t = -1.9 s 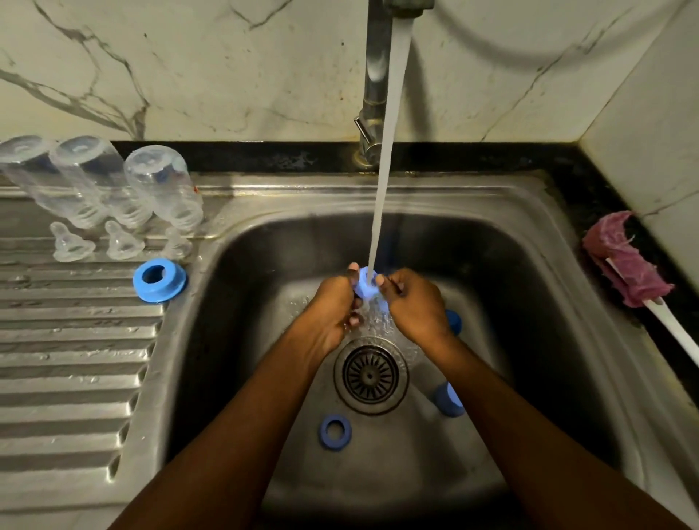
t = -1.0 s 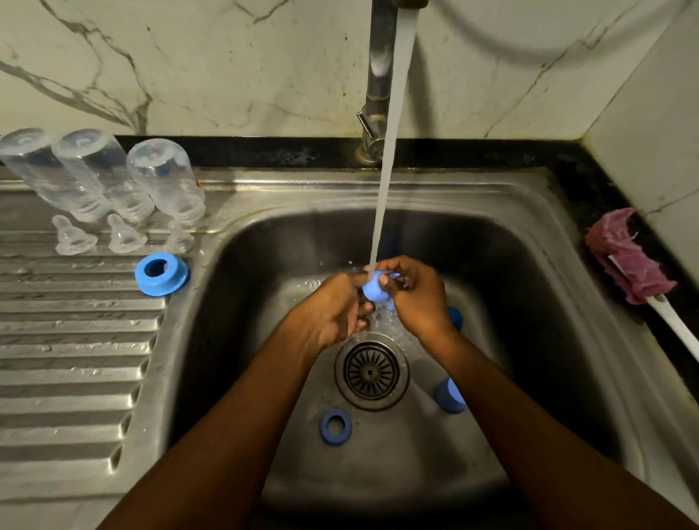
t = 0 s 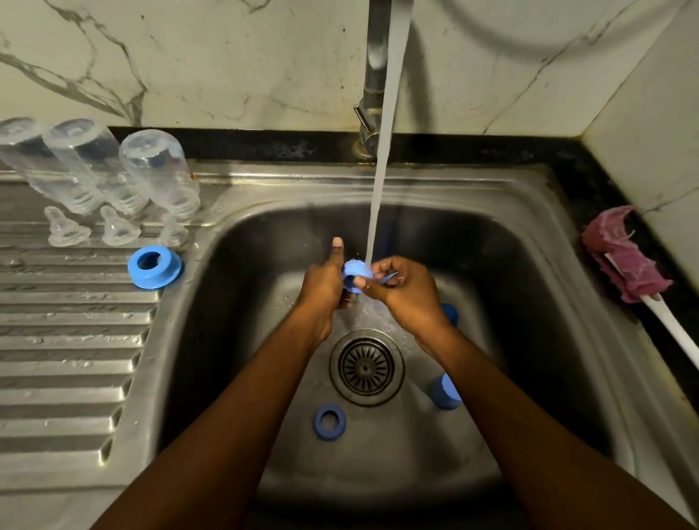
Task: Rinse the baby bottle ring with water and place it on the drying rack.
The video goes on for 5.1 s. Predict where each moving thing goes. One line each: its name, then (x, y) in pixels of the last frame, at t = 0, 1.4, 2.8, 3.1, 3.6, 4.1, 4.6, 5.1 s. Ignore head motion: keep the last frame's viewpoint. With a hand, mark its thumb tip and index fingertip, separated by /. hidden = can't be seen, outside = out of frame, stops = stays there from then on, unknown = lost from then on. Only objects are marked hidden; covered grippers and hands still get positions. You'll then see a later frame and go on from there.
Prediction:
periwinkle blue bottle ring: (356, 275) (353, 268) (355, 278) (348, 280) (350, 297) (223, 282) (90, 259) (108, 264)
left hand: (340, 241)/(358, 267) (338, 252)/(363, 266) (340, 262)/(366, 274) (348, 263)/(360, 278) (352, 310)/(346, 287) (237, 295)/(212, 258) (96, 262)/(67, 238) (120, 286)/(89, 251)
right hand: (355, 280)/(368, 278) (368, 269)/(372, 270) (362, 274)/(359, 280) (390, 275)/(382, 285) (397, 297)/(377, 307) (304, 288)/(285, 272) (245, 287)/(228, 271) (270, 294)/(257, 280)

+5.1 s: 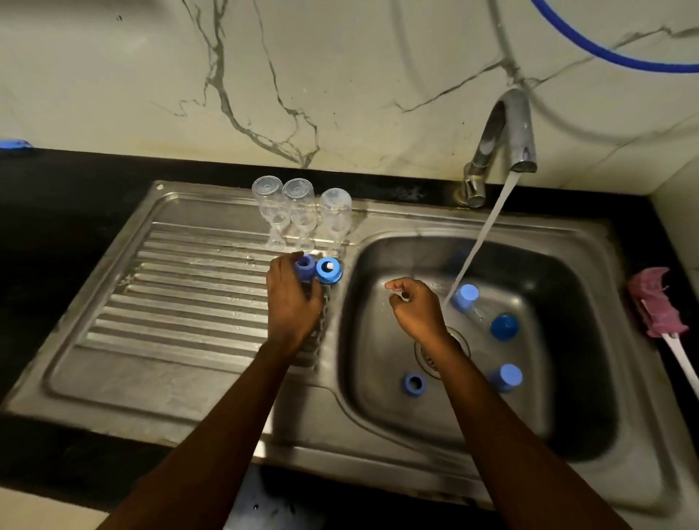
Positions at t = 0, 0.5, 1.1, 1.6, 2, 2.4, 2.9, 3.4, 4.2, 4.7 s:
periwinkle blue bottle ring: (414, 384) (414, 384) (414, 384) (414, 384) (413, 389) (449, 304) (457, 302) (450, 300) stops
left hand: (317, 282)/(302, 260) (303, 275)/(306, 261) (405, 308)/(404, 288) (445, 345)/(441, 328) (424, 391)/(421, 363) (448, 297)/(455, 304) (449, 291)/(459, 299) (442, 275)/(454, 293) (443, 289)/(457, 297) (439, 284)/(451, 295)
right hand: (394, 296)/(385, 285) (418, 315)/(410, 303) (443, 322)/(436, 312) (489, 334)/(478, 318) (468, 331)/(458, 324) (463, 298)/(456, 293) (461, 292)/(459, 289) (455, 295)/(456, 297) stops

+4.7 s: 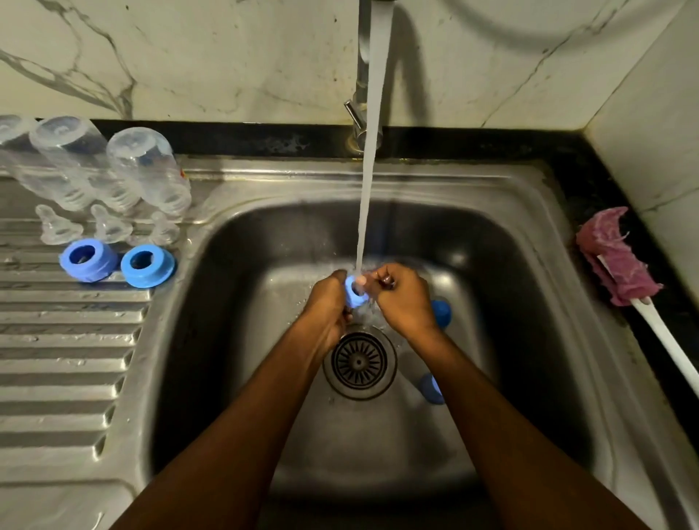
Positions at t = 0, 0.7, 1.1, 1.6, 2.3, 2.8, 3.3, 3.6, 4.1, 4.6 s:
periwinkle blue bottle ring: (356, 291) (363, 288) (355, 289) (353, 286) (345, 283) (346, 277) stops
left hand: (345, 269)/(361, 282) (356, 262)/(372, 279) (342, 257)/(361, 279) (340, 266)/(362, 280) (328, 257)/(349, 280) (323, 248)/(347, 269) (336, 257)/(355, 264) (340, 262)/(360, 268) (340, 260)/(359, 270) (337, 255)/(354, 263)
right hand: (359, 279)/(368, 286) (374, 283)/(367, 278) (359, 279)/(364, 277) (358, 280)/(356, 276) (354, 281)/(347, 272) (351, 279)/(355, 279) (350, 286)/(343, 273) (357, 273)/(361, 267) (360, 281)/(351, 283) (362, 280)/(363, 283)

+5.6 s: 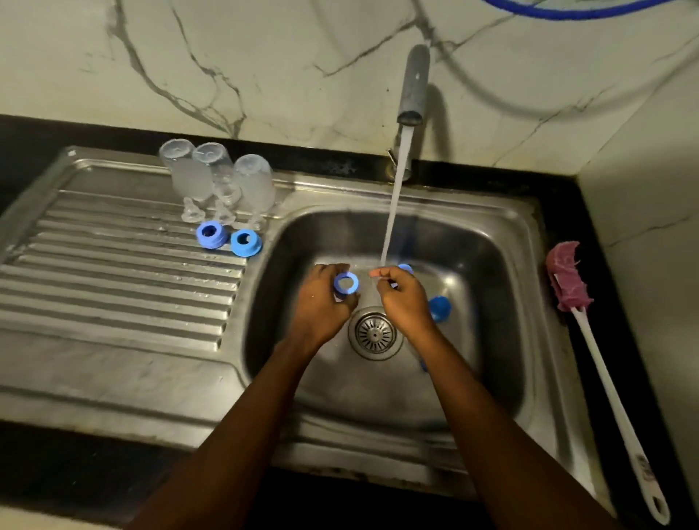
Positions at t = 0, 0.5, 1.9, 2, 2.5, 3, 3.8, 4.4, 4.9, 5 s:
periwinkle blue bottle ring: (346, 284) (201, 244) (181, 230) stops
periwinkle blue bottle cap: (403, 271) (403, 271) (403, 271) (403, 271) (403, 271) (404, 274) (381, 277) (378, 275) (384, 279) (380, 275)
left hand: (357, 294)/(346, 268) (212, 255)/(196, 232) (270, 258)/(266, 236) (292, 262)/(288, 241) (363, 290)/(366, 266) (363, 273)/(370, 270) (376, 249)/(374, 269) (363, 252)/(369, 265) (370, 254)/(369, 257) (370, 254)/(376, 269)
right hand: (380, 280)/(368, 273) (308, 265)/(292, 253) (320, 268)/(312, 258) (331, 272)/(323, 261) (401, 294)/(393, 283) (399, 277)/(406, 259) (393, 259)/(388, 267) (387, 259)/(379, 262) (383, 266)/(379, 273) (387, 265)/(383, 268)

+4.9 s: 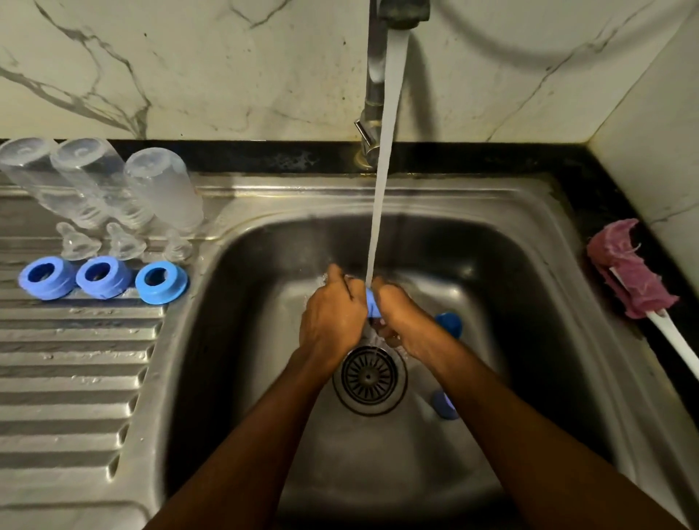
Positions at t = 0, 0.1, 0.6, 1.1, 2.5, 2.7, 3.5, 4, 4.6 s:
periwinkle blue bottle cap: (371, 303) (366, 297) (372, 297) (354, 296) (363, 280) (358, 294) (363, 289) (361, 289) (368, 304)
left hand: (348, 272)/(347, 276) (349, 272)/(358, 290) (347, 267)/(346, 279) (343, 272)/(357, 308) (391, 289)/(368, 280) (375, 308)/(352, 286) (375, 302)/(368, 278) (370, 302)/(365, 280) (380, 317)/(364, 294)
right hand: (368, 285)/(363, 295) (372, 283)/(367, 288) (370, 281)/(365, 310) (368, 271)/(368, 280) (393, 258)/(375, 297) (392, 261)/(381, 278) (382, 278)/(388, 260) (370, 277)/(382, 247) (382, 274)/(377, 284)

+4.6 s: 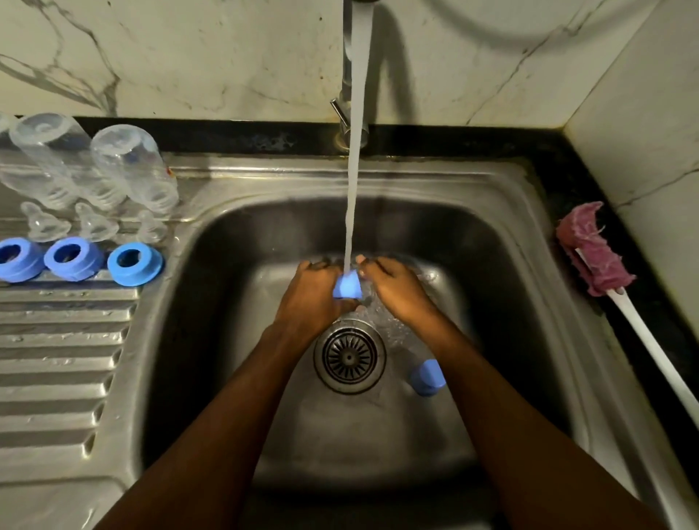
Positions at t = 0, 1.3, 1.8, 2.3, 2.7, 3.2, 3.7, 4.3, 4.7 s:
periwinkle blue bottle cap: (347, 286) (336, 290) (342, 294) (353, 285) (346, 297) (347, 304) (116, 287) (19, 300) (25, 299)
left hand: (360, 299)/(344, 277) (323, 277)/(342, 292) (310, 263)/(321, 278) (332, 255)/(328, 268) (340, 295)/(340, 278) (244, 282)/(249, 275) (27, 334)/(25, 314) outside (161, 350)/(175, 326)
right hand: (361, 257)/(356, 267) (341, 263)/(340, 260) (349, 270)/(339, 301) (357, 262)/(357, 298) (348, 306)/(346, 293) (322, 325)/(350, 316) (106, 323)/(122, 272) (26, 337)/(55, 289) (246, 315)/(248, 315)

